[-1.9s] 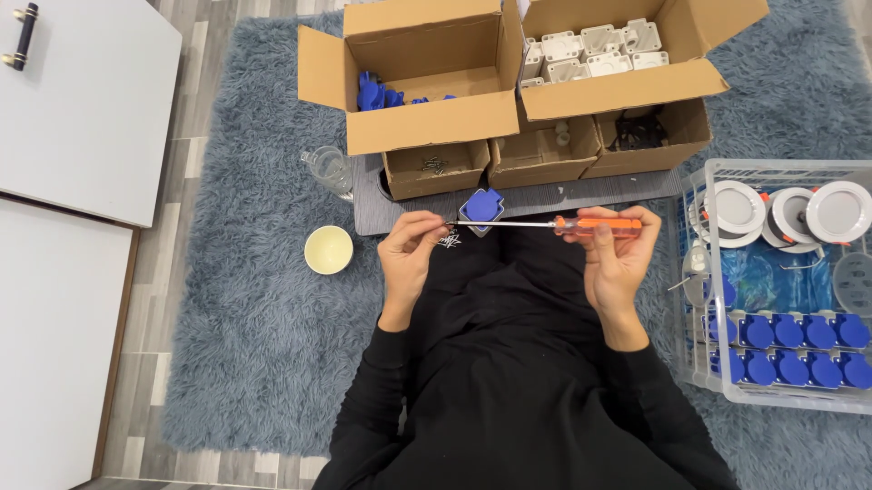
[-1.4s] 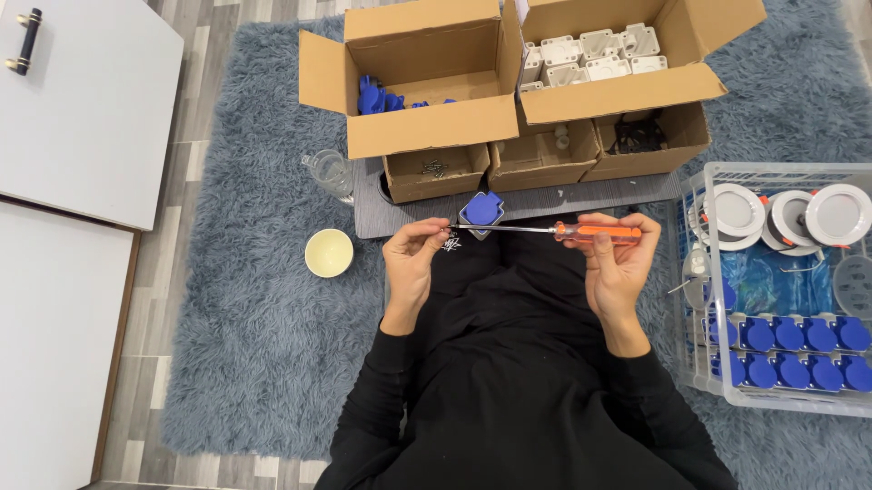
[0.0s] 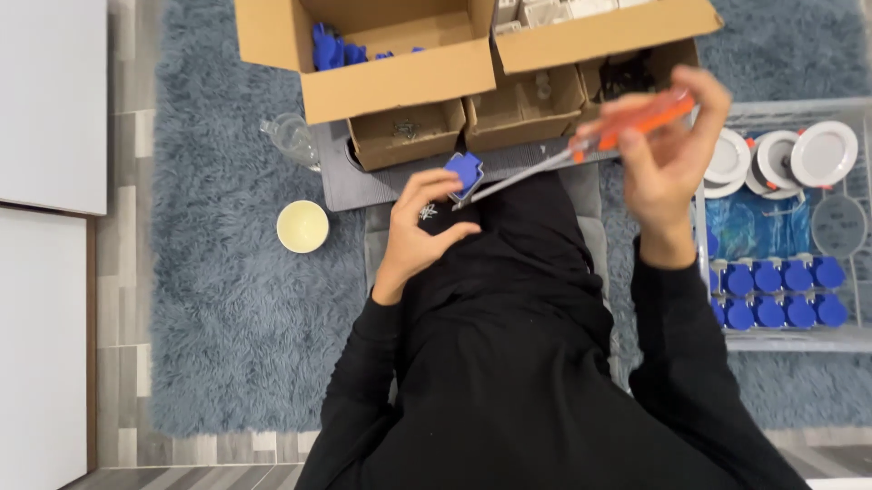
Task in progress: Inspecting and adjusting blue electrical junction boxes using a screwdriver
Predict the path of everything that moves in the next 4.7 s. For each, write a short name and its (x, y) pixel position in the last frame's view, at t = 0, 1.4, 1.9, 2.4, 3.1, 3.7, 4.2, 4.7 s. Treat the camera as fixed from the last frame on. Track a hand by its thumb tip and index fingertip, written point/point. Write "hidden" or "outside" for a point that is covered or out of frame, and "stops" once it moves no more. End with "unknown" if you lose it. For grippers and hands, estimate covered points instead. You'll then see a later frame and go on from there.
orange-handled screwdriver: (599, 139) (523, 110) (519, 108) (515, 110) (506, 121) (505, 122) (506, 120) (500, 129)
left hand: (479, 229)/(462, 187) (476, 210)/(467, 174) stops
right hand: (620, 127)/(680, 76) (484, 126)/(510, 50) (505, 132)/(500, 59) (534, 126)/(491, 49) (522, 135)/(485, 71) (514, 143)/(470, 69) (479, 125)/(485, 71) (512, 144)/(476, 88)

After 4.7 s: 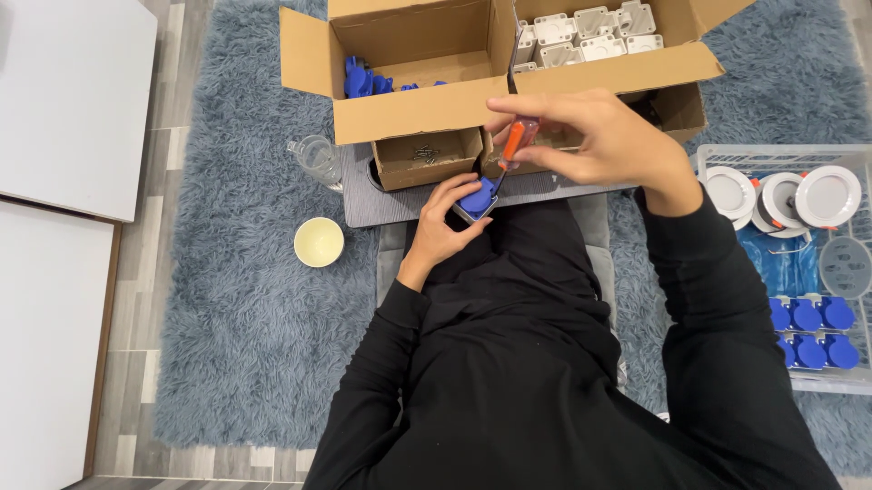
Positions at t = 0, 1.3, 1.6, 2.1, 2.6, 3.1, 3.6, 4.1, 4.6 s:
orange-handled screwdriver: (514, 144) (512, 141) (509, 144) (508, 142) (513, 143) (512, 149) (513, 142) (536, 125) (518, 135)
right hand: (524, 159)/(493, 106) (496, 156)/(487, 97) (510, 169)/(485, 107) (509, 158)/(482, 104) (485, 143)/(484, 104) (506, 163)/(479, 120) (490, 166)/(494, 104) (541, 128)/(581, 75) (539, 130)/(571, 108)

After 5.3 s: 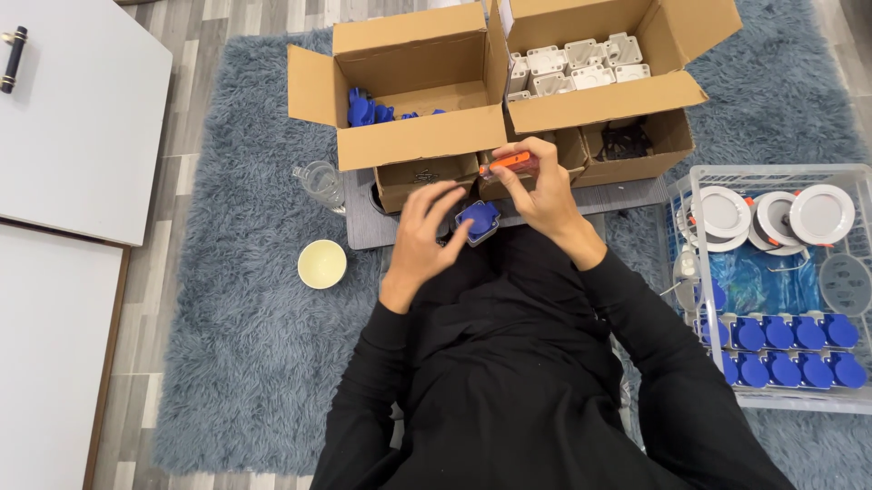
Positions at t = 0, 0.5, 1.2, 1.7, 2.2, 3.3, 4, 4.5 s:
orange-handled screwdriver: (496, 165) (530, 154) (539, 155) (545, 157) (547, 160) (497, 209) (396, 189) (408, 175)
left hand: (469, 220)/(465, 188) (435, 187)/(421, 161) (431, 186)/(431, 178) (426, 185)/(427, 182) (429, 192)/(430, 189) (491, 228)/(492, 197) (416, 195)/(361, 154) (427, 183)/(379, 140)
right hand: (495, 168)/(518, 146) (559, 142)/(586, 124) (578, 140)/(606, 124) (582, 141)/(615, 124) (575, 151)/(610, 124) (471, 227)/(485, 181) (458, 244)/(472, 212) (466, 243)/(475, 218)

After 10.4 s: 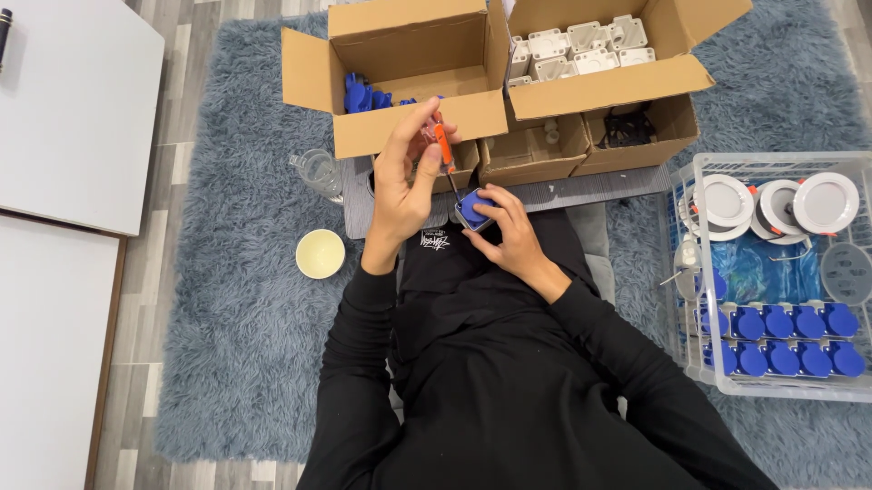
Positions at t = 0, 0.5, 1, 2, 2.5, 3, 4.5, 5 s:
orange-handled screwdriver: (444, 150) (441, 149) (439, 149) (439, 149) (443, 152) (443, 152) (443, 153) (387, 138)
left hand: (441, 147)/(438, 104) (453, 149)/(435, 104) (457, 154)/(432, 99) (444, 148)/(431, 101) (450, 152)/(437, 107) (448, 153)/(440, 110) (462, 158)/(438, 108) (396, 136)/(334, 80)

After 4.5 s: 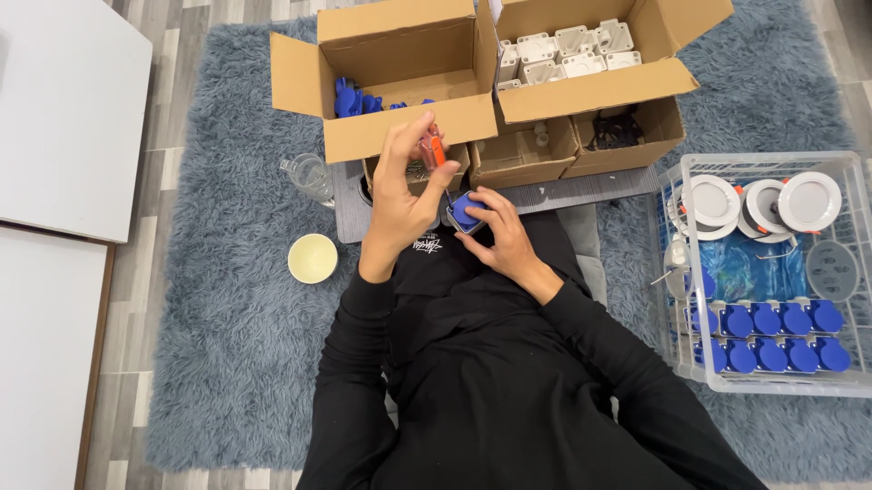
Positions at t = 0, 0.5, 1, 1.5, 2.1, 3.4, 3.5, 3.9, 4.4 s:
orange-handled screwdriver: (435, 157) (378, 141) (393, 150) (380, 150) (363, 153) (394, 156) (398, 156) (377, 161) (334, 177)
left hand: (454, 161)/(429, 111) (388, 139)/(324, 84) (407, 149)/(361, 117) (392, 146)/(335, 120) (369, 150)/(299, 127) (411, 156)/(360, 126) (418, 158)/(367, 127) (386, 152)/(317, 132) (329, 173)/(233, 174)
right hand: (455, 231)/(465, 206) (455, 231)/(466, 206) (456, 230)/(466, 205) (455, 230)/(465, 206) (457, 231)/(466, 205) (475, 206)/(470, 193) (475, 206)/(470, 194) (479, 189)/(477, 172) (458, 164)/(448, 153)

